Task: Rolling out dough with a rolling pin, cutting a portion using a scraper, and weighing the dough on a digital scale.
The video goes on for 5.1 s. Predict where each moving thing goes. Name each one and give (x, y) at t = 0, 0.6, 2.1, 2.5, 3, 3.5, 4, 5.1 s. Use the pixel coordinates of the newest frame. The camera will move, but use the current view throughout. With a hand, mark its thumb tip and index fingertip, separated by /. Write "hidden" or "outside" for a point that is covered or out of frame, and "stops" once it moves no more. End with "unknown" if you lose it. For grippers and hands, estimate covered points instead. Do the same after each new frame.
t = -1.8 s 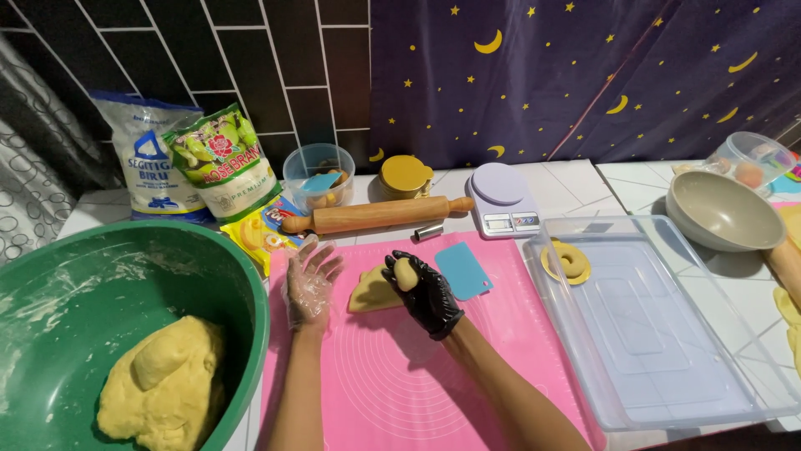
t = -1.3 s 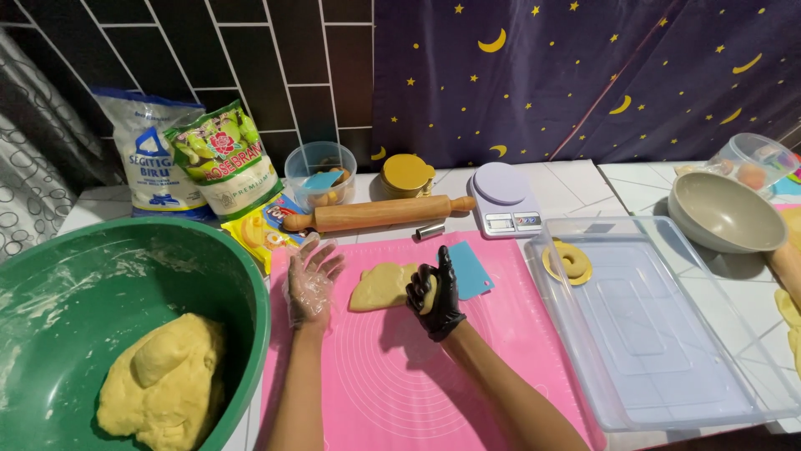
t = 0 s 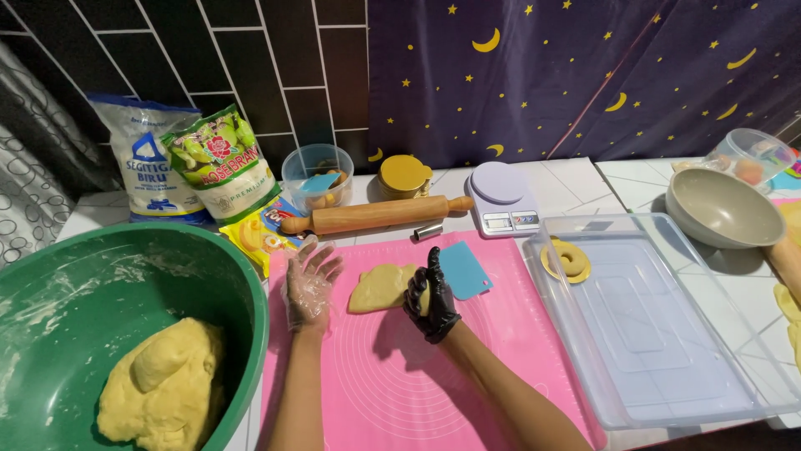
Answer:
small yellow dough ball: (424, 299) (421, 285) (420, 286) (419, 286) (416, 282) (418, 276) (405, 276) (423, 288)
right hand: (434, 257)/(421, 286) (428, 251)/(419, 263) (422, 254)/(397, 258) (427, 248)/(416, 262) (427, 250)/(404, 252) (421, 253)/(406, 257) (414, 257)/(395, 251) (424, 254)/(424, 272)

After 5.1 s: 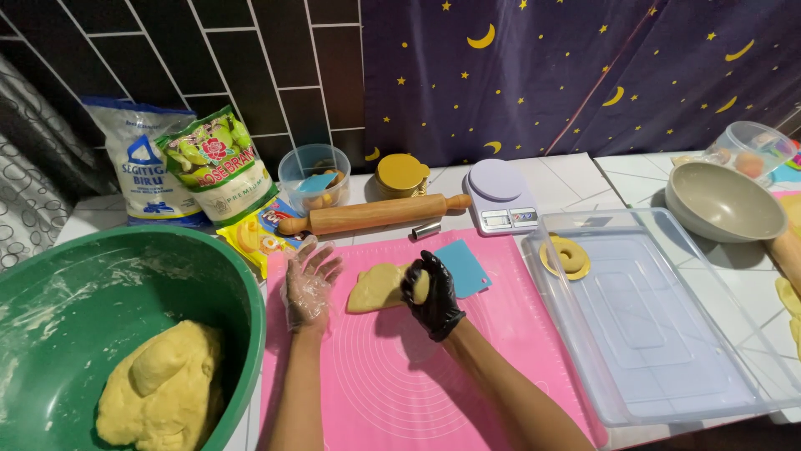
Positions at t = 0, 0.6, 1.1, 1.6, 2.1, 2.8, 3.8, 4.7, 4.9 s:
small yellow dough ball: (421, 287) (423, 289) (426, 299) (417, 279) (418, 275) (413, 282) (399, 268) (421, 276) (427, 287)
right hand: (421, 253)/(421, 271) (427, 250)/(414, 274) (434, 257)/(428, 282) (423, 249)/(406, 255) (426, 248)/(399, 249) (423, 246)/(398, 246) (414, 256)/(396, 243) (431, 247)/(403, 242) (432, 251)/(406, 260)

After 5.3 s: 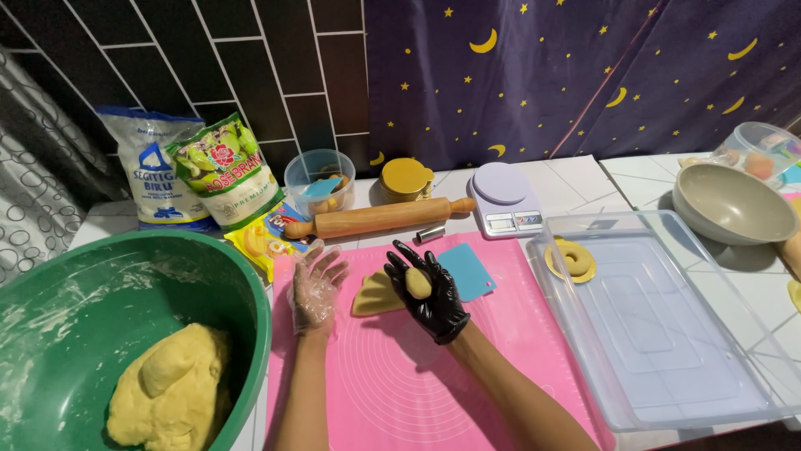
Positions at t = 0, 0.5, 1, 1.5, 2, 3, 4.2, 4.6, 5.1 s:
small yellow dough ball: (418, 283) (416, 284) (409, 281) (428, 300) (426, 287) (407, 273) (409, 275) (427, 300) (421, 281)
right hand: (425, 253)/(399, 246) (422, 256)/(396, 248) (417, 259)/(394, 247) (432, 255)/(398, 260) (430, 255)/(405, 251) (405, 268)/(413, 258) (397, 278)/(407, 264) (436, 258)/(429, 278) (432, 250)/(411, 259)

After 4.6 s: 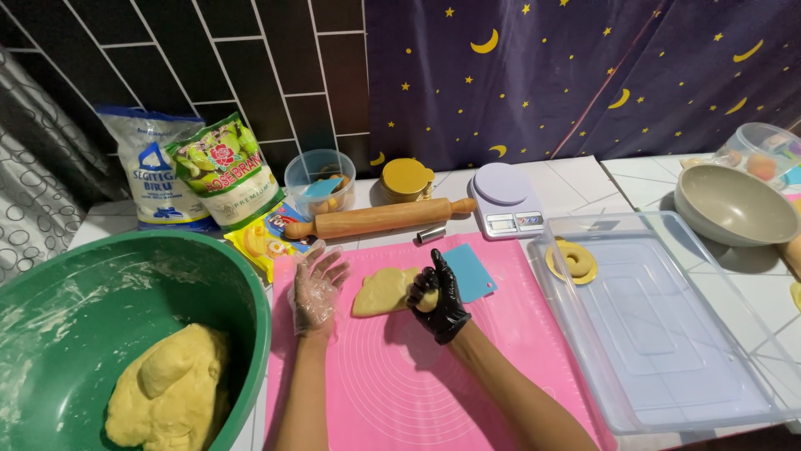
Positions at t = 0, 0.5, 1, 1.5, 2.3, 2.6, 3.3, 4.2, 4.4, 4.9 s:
small yellow dough ball: (428, 301) (423, 282) (422, 273) (412, 274) (416, 275) (428, 302) (423, 292) (415, 274) (426, 292) (403, 280)
right hand: (437, 258)/(430, 278) (433, 250)/(412, 260) (427, 250)/(409, 258) (422, 257)/(406, 254) (423, 251)/(400, 260) (425, 259)/(422, 284) (422, 256)/(414, 269) (421, 253)/(407, 258) (426, 255)/(420, 273) (404, 264)/(393, 265)

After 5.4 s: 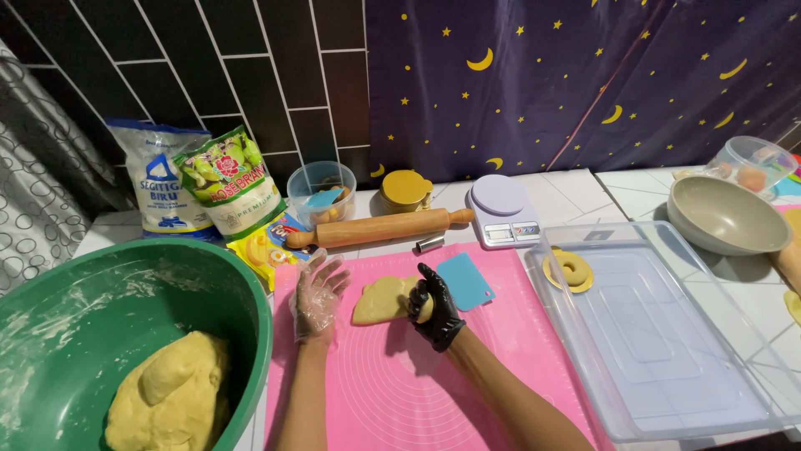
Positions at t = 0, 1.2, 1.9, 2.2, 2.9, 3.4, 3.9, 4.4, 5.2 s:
small yellow dough ball: (424, 307) (414, 287) (409, 287) (416, 292) (410, 287) (423, 293) (426, 301) (420, 294) (416, 296)
right hand: (421, 265)/(425, 298) (419, 261)/(401, 267) (420, 262)/(399, 267) (422, 261)/(406, 266) (415, 265)/(404, 264) (424, 265)/(411, 272) (396, 293)/(403, 276) (429, 265)/(409, 261) (397, 293)/(398, 269)

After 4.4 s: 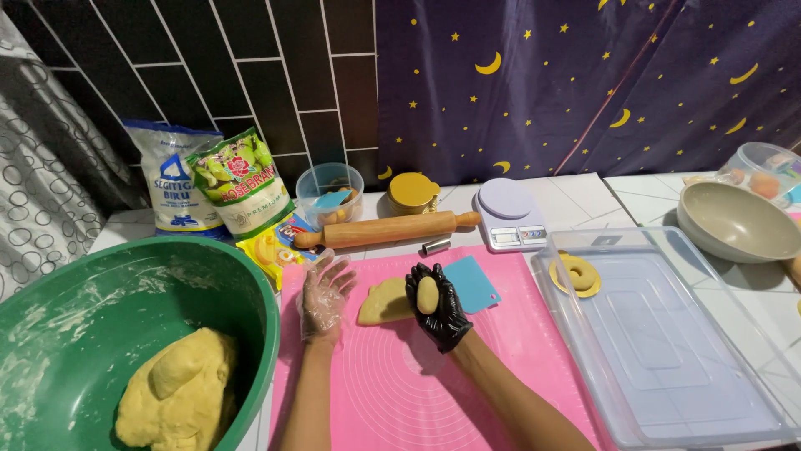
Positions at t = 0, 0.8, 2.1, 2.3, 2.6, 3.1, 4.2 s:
small yellow dough ball: (427, 296) (423, 298) (433, 313) (410, 291) (421, 302) (412, 292) (420, 298)
right hand: (436, 268)/(416, 263) (404, 295)/(405, 271) (430, 271)/(423, 287) (425, 271)/(416, 277) (428, 271)/(410, 273) (420, 272)/(410, 278) (441, 262)/(414, 265)

